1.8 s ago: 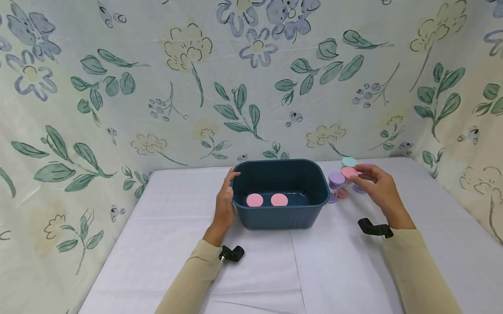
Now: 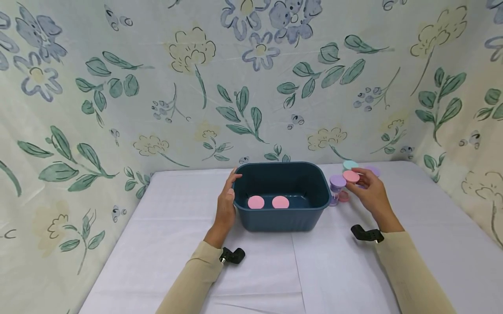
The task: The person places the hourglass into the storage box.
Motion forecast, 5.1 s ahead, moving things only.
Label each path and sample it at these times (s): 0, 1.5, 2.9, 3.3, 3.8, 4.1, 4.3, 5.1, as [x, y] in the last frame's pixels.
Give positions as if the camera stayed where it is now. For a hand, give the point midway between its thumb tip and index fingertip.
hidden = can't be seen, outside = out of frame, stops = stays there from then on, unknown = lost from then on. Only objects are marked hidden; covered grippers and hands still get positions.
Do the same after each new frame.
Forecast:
pink hourglass: [347, 186] [364, 177] [339, 166] [327, 169] [314, 178] [310, 184] [307, 186] [305, 194]
right hand: [354, 175] [372, 164] [347, 153] [336, 156] [319, 163] [314, 169] [311, 175] [307, 188]

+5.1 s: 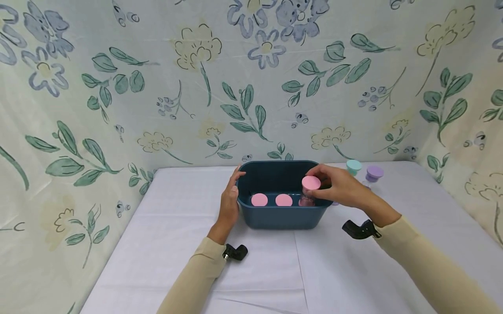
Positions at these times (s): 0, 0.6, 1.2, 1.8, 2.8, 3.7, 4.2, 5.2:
pink hourglass: [309, 192] [308, 196] [306, 198] stops
right hand: [311, 186] [311, 191] [310, 194] [307, 198] [306, 199] [305, 196] [306, 191] [330, 178]

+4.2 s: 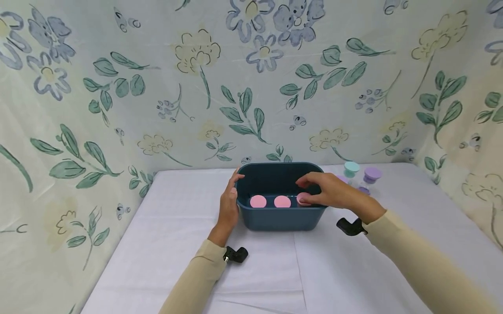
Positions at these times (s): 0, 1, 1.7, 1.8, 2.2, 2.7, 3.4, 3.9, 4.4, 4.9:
right hand: [303, 192] [327, 179] [340, 174] [341, 174] [345, 174] [346, 176] [345, 177] [344, 180] [343, 183] [341, 184]

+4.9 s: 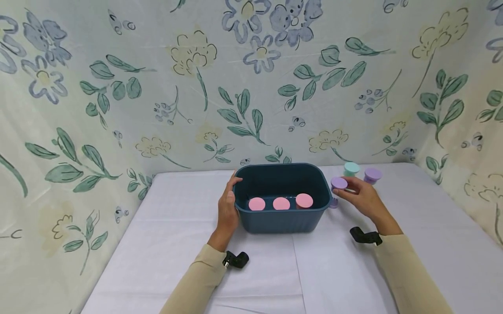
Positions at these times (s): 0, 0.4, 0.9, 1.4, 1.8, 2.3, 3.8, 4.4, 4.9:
purple hourglass: [336, 193] [336, 194] [337, 192] [338, 188] [342, 184] [344, 181] [348, 177] [333, 168] [316, 168]
right hand: [341, 185] [341, 185] [342, 183] [343, 178] [347, 175] [351, 171] [355, 166] [338, 156] [321, 157]

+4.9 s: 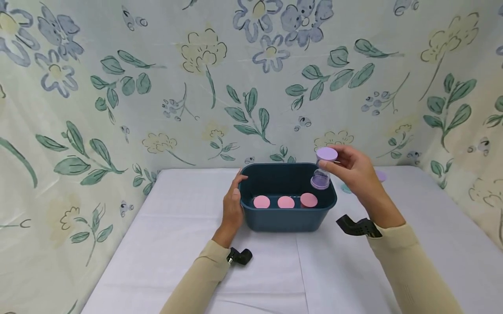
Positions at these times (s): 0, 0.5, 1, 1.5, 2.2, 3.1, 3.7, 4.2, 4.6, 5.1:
purple hourglass: [323, 167] [309, 169] [293, 171] [281, 174] [273, 179] [263, 183] [261, 185] [261, 187] stops
right hand: [328, 156] [312, 157] [295, 160] [285, 164] [276, 169] [265, 175] [263, 177] [262, 180] [263, 182] [264, 184]

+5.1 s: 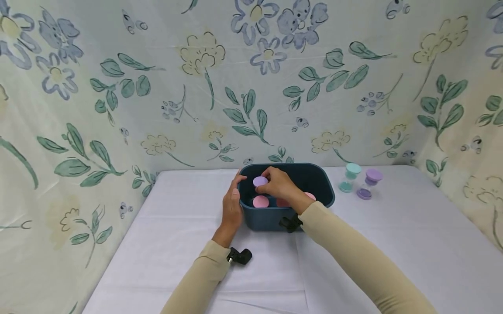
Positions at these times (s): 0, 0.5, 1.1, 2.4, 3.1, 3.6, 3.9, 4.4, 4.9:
right hand: [263, 184] [265, 186] [265, 187] [269, 174] [290, 170] [304, 169] [312, 164] [330, 159] [347, 153]

